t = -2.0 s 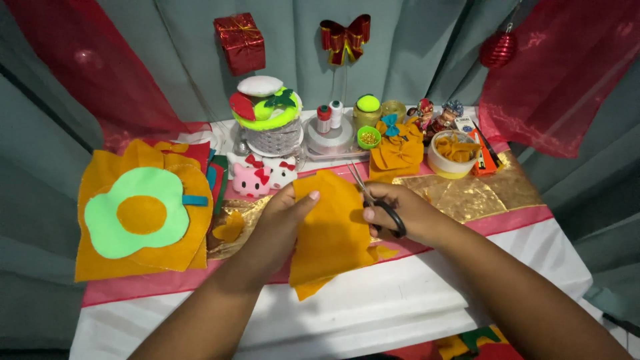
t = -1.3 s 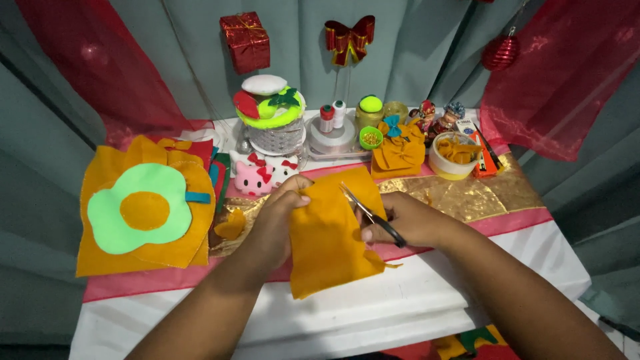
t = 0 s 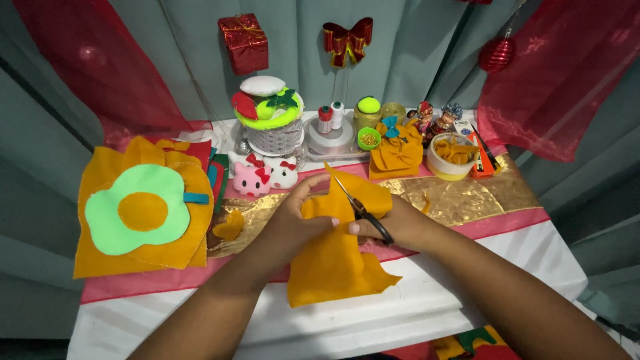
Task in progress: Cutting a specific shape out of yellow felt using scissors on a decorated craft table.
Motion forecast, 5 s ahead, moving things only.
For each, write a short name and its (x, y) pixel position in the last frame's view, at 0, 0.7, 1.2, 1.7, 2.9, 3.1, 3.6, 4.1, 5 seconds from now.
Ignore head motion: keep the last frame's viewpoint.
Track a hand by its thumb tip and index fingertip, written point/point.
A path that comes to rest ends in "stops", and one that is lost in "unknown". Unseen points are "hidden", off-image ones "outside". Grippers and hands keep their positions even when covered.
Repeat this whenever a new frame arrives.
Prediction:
yellow felt sheet: (334, 243) (335, 239) (324, 227) (336, 245) (327, 243) stops
black-handled scissors: (362, 211) (366, 204) (398, 203) (405, 217) (390, 213) (389, 213) (398, 219) (396, 217) (392, 213)
left hand: (333, 224)/(325, 175) (332, 218)/(322, 173) (318, 196)/(322, 183) (338, 225)/(342, 193) (333, 206)/(327, 216) (331, 207)/(325, 217) (337, 211)/(325, 227) (340, 211)/(330, 227) (337, 208)/(331, 221)
right hand: (342, 229)/(347, 219) (347, 225)/(356, 214) (376, 235)/(368, 203) (391, 247)/(371, 222) (383, 240)/(374, 213) (382, 239)/(375, 216) (386, 249)/(376, 222) (383, 248)/(374, 220) (384, 243)/(378, 213)

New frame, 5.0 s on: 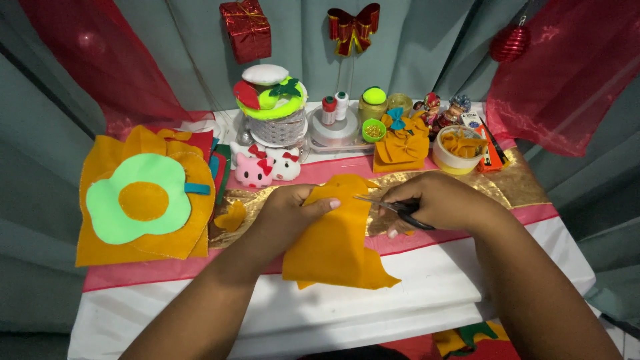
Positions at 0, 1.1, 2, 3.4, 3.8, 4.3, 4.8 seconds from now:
black-handled scissors: (396, 208) (411, 212) (408, 210) (396, 215) (394, 210) (410, 213) (405, 213)

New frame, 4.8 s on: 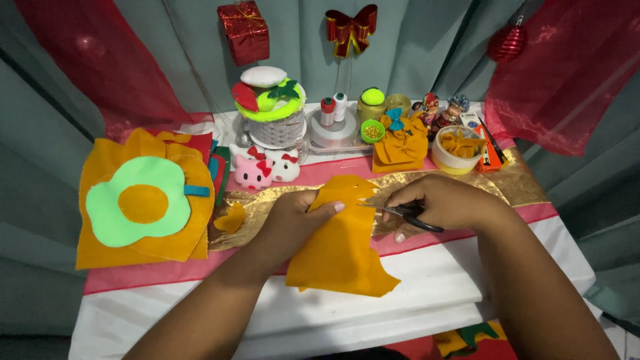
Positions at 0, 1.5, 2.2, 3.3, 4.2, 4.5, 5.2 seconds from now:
black-handled scissors: (403, 213) (396, 213) (392, 212) (389, 212) stops
right hand: (392, 246)/(385, 216) (385, 246)/(381, 220) (382, 246)/(374, 218) (385, 239)/(372, 210) (386, 243)/(374, 213) (381, 248)/(373, 216) (377, 245)/(373, 218)

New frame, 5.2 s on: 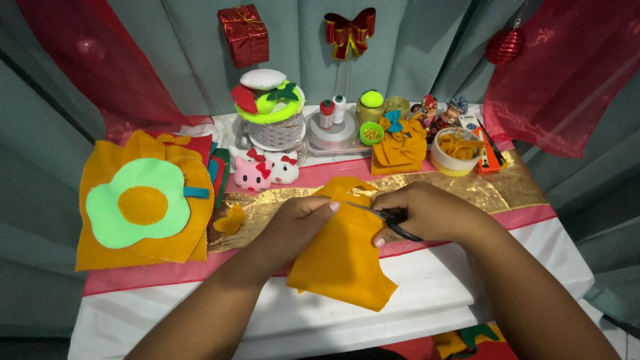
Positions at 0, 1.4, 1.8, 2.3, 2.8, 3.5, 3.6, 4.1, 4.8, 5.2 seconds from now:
yellow felt sheet: (342, 250) (344, 251) (343, 252) (343, 253) (339, 230) (342, 203) (334, 197) (325, 184) (336, 184) (344, 195)
black-handled scissors: (384, 217) (378, 217) (377, 218) (376, 216) (403, 180) (412, 170) (397, 178) (395, 179) (414, 177) (415, 175)
left hand: (332, 204)/(332, 225) (334, 208)/(340, 225) (335, 210)/(341, 229) (338, 212)/(340, 231) (318, 184)/(336, 190) (337, 198)/(337, 191) (326, 187)/(326, 181) (308, 174)/(304, 160) (304, 174)/(307, 163) (275, 160)/(307, 162)
right hand: (375, 247)/(372, 220) (369, 246)/(370, 221) (369, 249)/(372, 224) (372, 243)/(374, 220) (372, 215)/(379, 177) (379, 185)/(390, 154) (373, 202)/(380, 166) (368, 194)/(378, 161) (386, 180)/(405, 153) (393, 189)/(401, 159)

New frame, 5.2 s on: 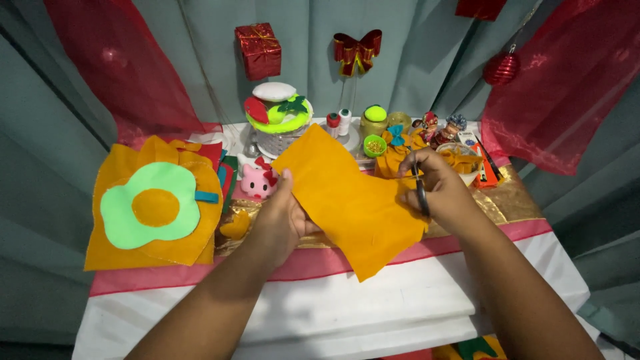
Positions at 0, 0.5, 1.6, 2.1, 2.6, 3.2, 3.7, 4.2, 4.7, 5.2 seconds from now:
yellow felt sheet: (350, 203) (373, 221) (356, 188) (364, 213) (336, 223) (318, 182) (322, 181) (321, 180) (320, 180) (328, 186)
black-handled scissors: (419, 186) (461, 150) (415, 137) (445, 174) (406, 248) (411, 269) (410, 271) (405, 267) (404, 265) (400, 263)
left hand: (286, 167)/(315, 170) (266, 170)/(340, 201) (343, 192)/(345, 182) (334, 185)/(398, 228) (323, 190)/(339, 168) (308, 182)/(293, 119) (313, 192)/(300, 118) (313, 192)/(299, 118) (313, 192)/(297, 118) (318, 196)/(305, 124)
right hand: (398, 199)/(405, 170) (419, 170)/(440, 142) (378, 147)/(402, 122) (403, 202)/(428, 170) (391, 248)/(390, 238) (387, 276)/(398, 253) (388, 290)/(396, 270) (382, 285)/(393, 271) (379, 282)/(392, 270) (377, 279)/(390, 265)

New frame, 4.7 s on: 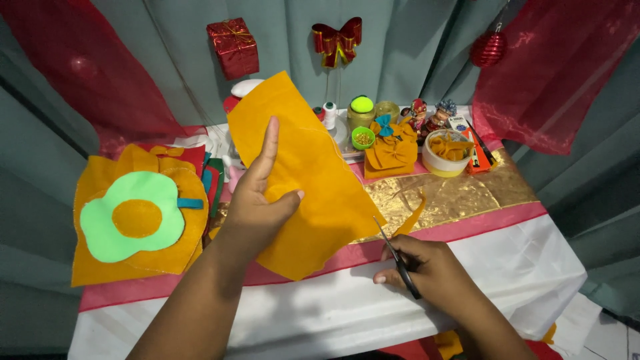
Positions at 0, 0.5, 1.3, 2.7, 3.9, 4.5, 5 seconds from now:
yellow felt sheet: (304, 180) (312, 186) (316, 188) (321, 193) (323, 193) (320, 192) (328, 198)
black-handled scissors: (398, 260) (394, 258) (397, 255) (402, 264) (396, 250) (395, 252) (398, 247)
left hand: (297, 193)/(276, 118) (303, 197)/(284, 124) (314, 203)/(297, 126) (321, 211)/(303, 131) (324, 215)/(312, 135) (321, 215)/(309, 134) (329, 222)/(320, 139)
right hand: (374, 279)/(386, 265) (371, 276)/(385, 260) (373, 271)/(385, 257) (381, 285)/(394, 269) (368, 261)/(379, 249) (372, 266)/(380, 254) (375, 262)/(378, 245)

